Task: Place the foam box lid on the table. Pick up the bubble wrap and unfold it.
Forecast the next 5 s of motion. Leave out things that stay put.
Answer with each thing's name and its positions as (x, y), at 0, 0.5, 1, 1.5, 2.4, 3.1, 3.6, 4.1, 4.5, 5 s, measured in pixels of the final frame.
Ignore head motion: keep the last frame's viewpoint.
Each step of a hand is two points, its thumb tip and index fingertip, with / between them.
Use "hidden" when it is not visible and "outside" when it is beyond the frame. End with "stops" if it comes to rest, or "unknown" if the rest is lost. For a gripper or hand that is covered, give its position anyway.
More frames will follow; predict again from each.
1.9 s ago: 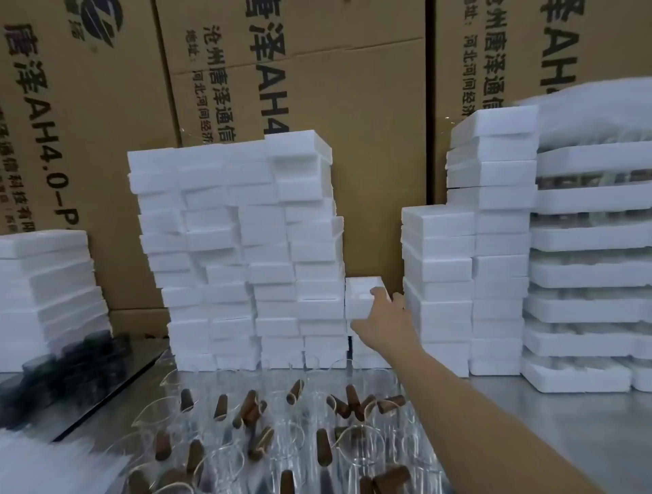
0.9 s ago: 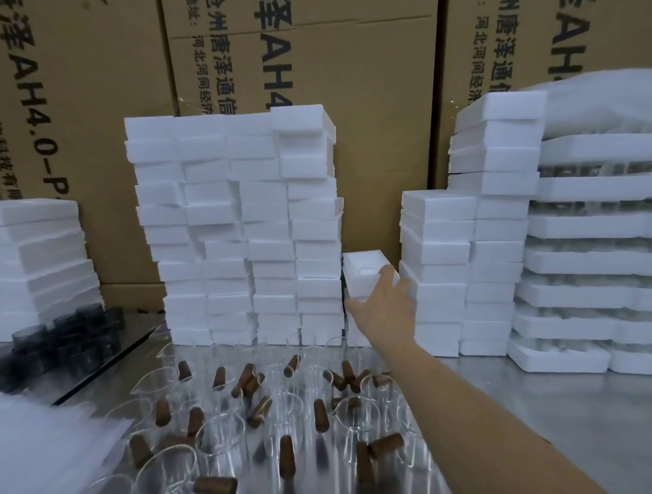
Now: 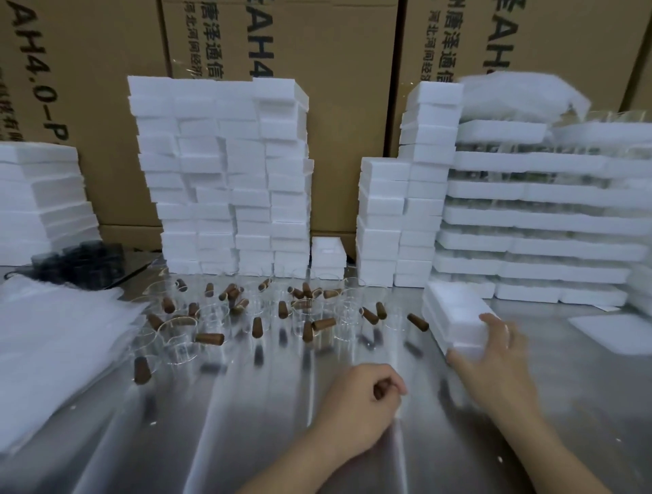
white foam box base: (461, 309) (461, 322) (466, 323) stops
white foam box lid: (448, 337) (445, 373) (477, 377) stops
clear bubble wrap bag: (56, 341) (56, 341) (11, 359) (34, 351) (297, 223) (356, 332) (361, 332) (358, 350) (352, 358) (327, 416)
left hand: (392, 389)/(404, 392) (332, 324)/(343, 323) (60, 317)/(43, 317) (71, 309)/(53, 323) (269, 195)/(296, 201) (317, 301)/(323, 297) (330, 312)/(327, 296) (315, 295)/(323, 304) (316, 299)/(322, 313) (317, 329)/(321, 331)
right hand: (448, 350)/(481, 317) (441, 375)/(461, 317) (448, 372)/(470, 319) (441, 374)/(459, 318) (442, 363)/(460, 310) (391, 316)/(388, 321) (408, 309)/(405, 318) (412, 302)/(405, 328) (400, 314)/(390, 322) (379, 361)/(371, 371)

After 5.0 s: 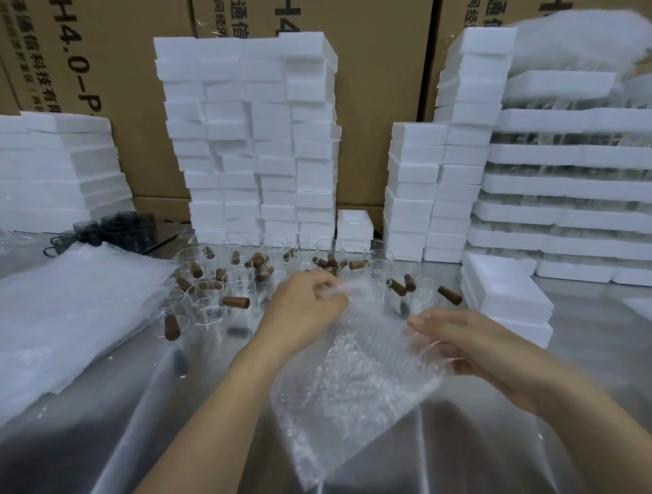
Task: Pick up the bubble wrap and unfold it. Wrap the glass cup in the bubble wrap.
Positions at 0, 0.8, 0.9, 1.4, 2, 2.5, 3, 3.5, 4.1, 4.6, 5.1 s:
clear bubble wrap bag: (354, 377) (351, 389) (352, 383) (367, 383) stops
glass cup with wooden handle: (330, 286) (330, 286) (330, 286) (330, 286) (334, 288) (330, 273) (405, 264) (417, 226) (437, 227) (453, 227) (436, 231)
left hand: (344, 294)/(348, 295) (363, 364)/(369, 327) (359, 356)/(366, 323) (341, 301)/(336, 292) (328, 297)/(328, 301) (317, 268)/(319, 266) (408, 288)/(409, 285) (429, 289)/(401, 283) (437, 296)/(394, 296) (428, 289)/(439, 281) (430, 288)/(447, 278)
right hand: (411, 324)/(400, 337) (413, 324)/(407, 327) (413, 323)/(408, 326) (415, 320)/(410, 326) (417, 323)/(412, 329) (409, 324)/(404, 333) (418, 275)/(382, 286) (426, 269)/(394, 260) (433, 269)/(418, 272) (445, 271)/(409, 269) (444, 268)/(410, 266)

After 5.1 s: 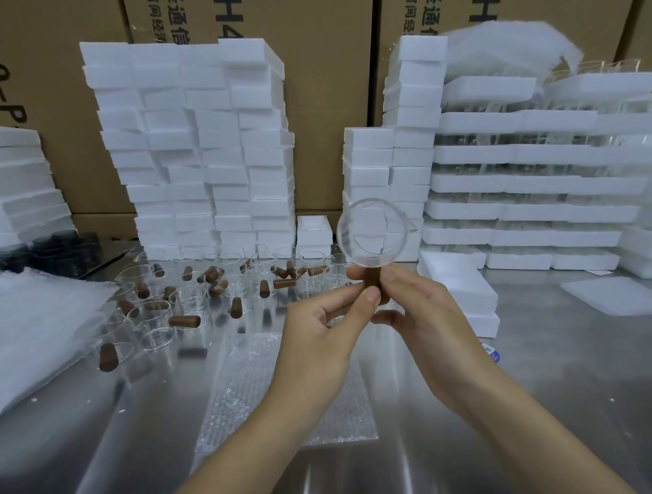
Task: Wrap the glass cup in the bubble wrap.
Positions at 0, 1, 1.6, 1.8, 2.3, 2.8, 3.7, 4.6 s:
clear bubble wrap bag: (253, 387) (253, 387) (253, 387) (253, 387) (253, 387) (253, 387) (253, 387) (284, 387)
glass cup with wooden handle: (374, 233) (362, 294) (362, 272) (363, 271) (361, 296) (357, 292) (348, 300) (399, 271)
left hand: (373, 290)/(388, 279) (359, 322)/(354, 258) (361, 298)/(337, 245) (356, 297)/(343, 244) (357, 326)/(359, 261) (355, 324)/(339, 267) (346, 326)/(334, 278) (345, 369)/(329, 376)
right hand: (384, 270)/(352, 271) (389, 292)/(387, 299) (370, 310)/(371, 260) (375, 304)/(382, 256) (371, 324)/(379, 272) (363, 324)/(371, 267) (365, 333)/(368, 272) (408, 295)/(406, 298)

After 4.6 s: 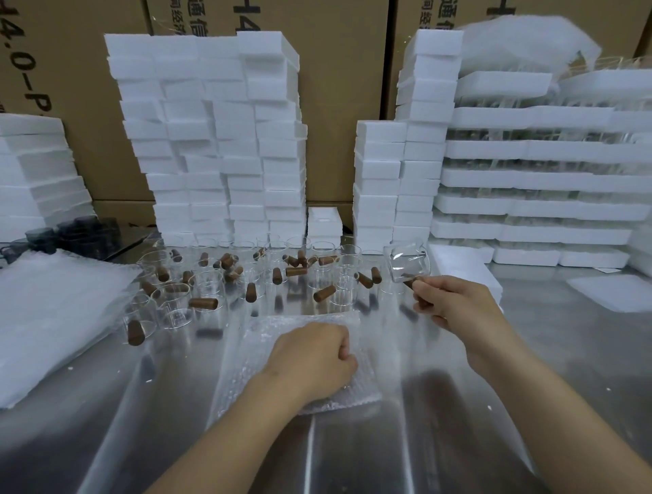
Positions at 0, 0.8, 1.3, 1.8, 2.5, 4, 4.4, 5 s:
clear bubble wrap bag: (297, 365) (334, 333) (353, 280) (368, 263) (380, 294) (393, 300) (382, 299) (353, 283)
glass cup with wooden handle: (407, 262) (373, 278) (364, 277) (363, 272) (361, 273) (364, 273) (347, 264) (323, 259)
left hand: (353, 352)/(338, 358) (335, 290)/(331, 297) (373, 306)/(374, 300) (396, 297)/(392, 286) (367, 291)/(335, 232) (363, 277)/(342, 253) (351, 268)/(328, 253) (321, 254)/(322, 249)
right hand: (415, 285)/(413, 287) (384, 296)/(383, 302) (380, 303)/(380, 305) (388, 309)/(385, 302) (395, 306)/(382, 300) (410, 329)/(401, 311) (386, 303)/(387, 301) (369, 289)/(373, 285)

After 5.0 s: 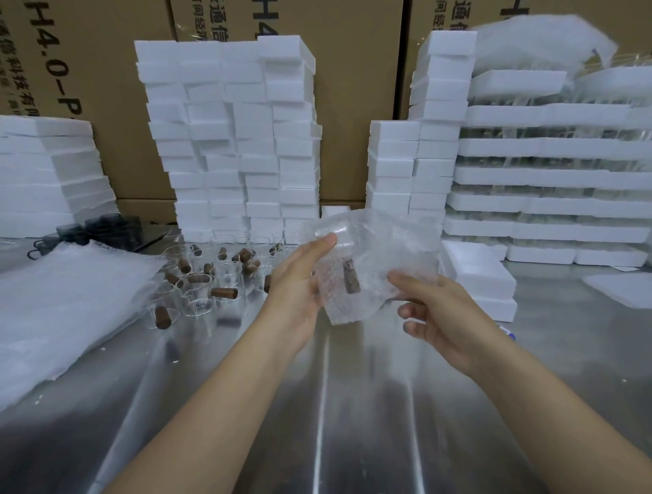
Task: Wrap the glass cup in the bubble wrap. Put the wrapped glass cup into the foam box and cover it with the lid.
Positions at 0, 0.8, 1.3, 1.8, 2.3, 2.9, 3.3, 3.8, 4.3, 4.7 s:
white foam box base: (479, 269) (479, 269) (479, 269) (479, 269) (479, 269) (479, 269) (479, 269) (457, 263) (395, 271) (366, 326)
clear bubble wrap bag: (373, 263) (382, 275) (364, 284) (378, 286) (350, 278) (358, 291) (349, 257) (325, 226) (305, 205) (344, 255)
glass cup with wooden handle: (341, 247) (364, 267) (359, 274) (372, 275) (349, 265) (360, 279) (337, 253) (317, 240) (304, 221) (331, 261)
left hand: (340, 241)/(340, 239) (359, 256)/(360, 256) (360, 254)/(367, 260) (372, 257)/(378, 265) (347, 241)/(361, 247) (366, 261)/(370, 271) (329, 244)/(328, 252) (323, 237)/(333, 248) (325, 232)/(317, 226) (353, 285)/(330, 253)
right hand: (385, 277)/(388, 274) (410, 263)/(437, 250) (383, 288)/(367, 277) (399, 266)/(423, 248) (378, 288)/(372, 258) (381, 295)/(388, 314) (424, 262)/(418, 252) (447, 293)/(468, 270) (432, 292)/(430, 279) (409, 337)/(401, 329)

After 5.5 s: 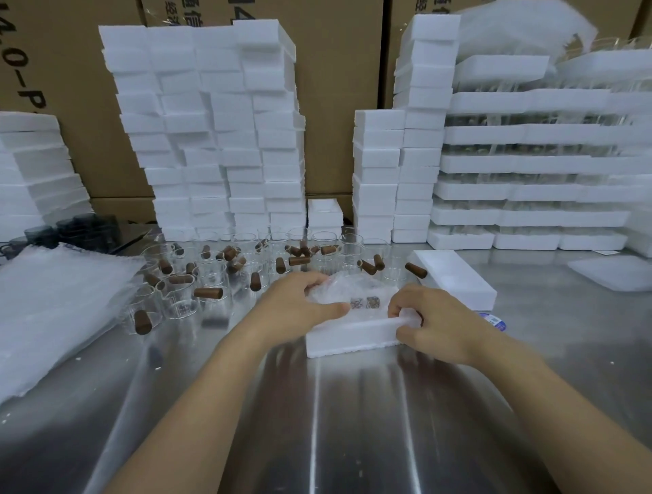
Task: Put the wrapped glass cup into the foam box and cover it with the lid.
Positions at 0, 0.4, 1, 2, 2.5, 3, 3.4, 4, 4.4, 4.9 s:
white foam box lid: (456, 279) (456, 279) (456, 279) (456, 279) (445, 271) (432, 227) (382, 254) (369, 255) (360, 285) (361, 292)
left hand: (348, 303)/(335, 278) (352, 297)/(343, 266) (343, 288)/(338, 297) (356, 306)/(357, 290) (348, 309)/(351, 268) (352, 291)/(339, 258) (341, 276)/(309, 217) (340, 261)/(302, 216) (343, 308)/(312, 249) (339, 315)/(317, 264)
right hand: (402, 329)/(394, 323) (399, 324)/(395, 324) (392, 299)/(386, 286) (364, 302)/(364, 299) (443, 301)/(439, 277) (440, 240)/(443, 216) (442, 241)/(421, 235) (427, 242)/(403, 247) (398, 263)/(389, 269) (393, 277)/(389, 275)

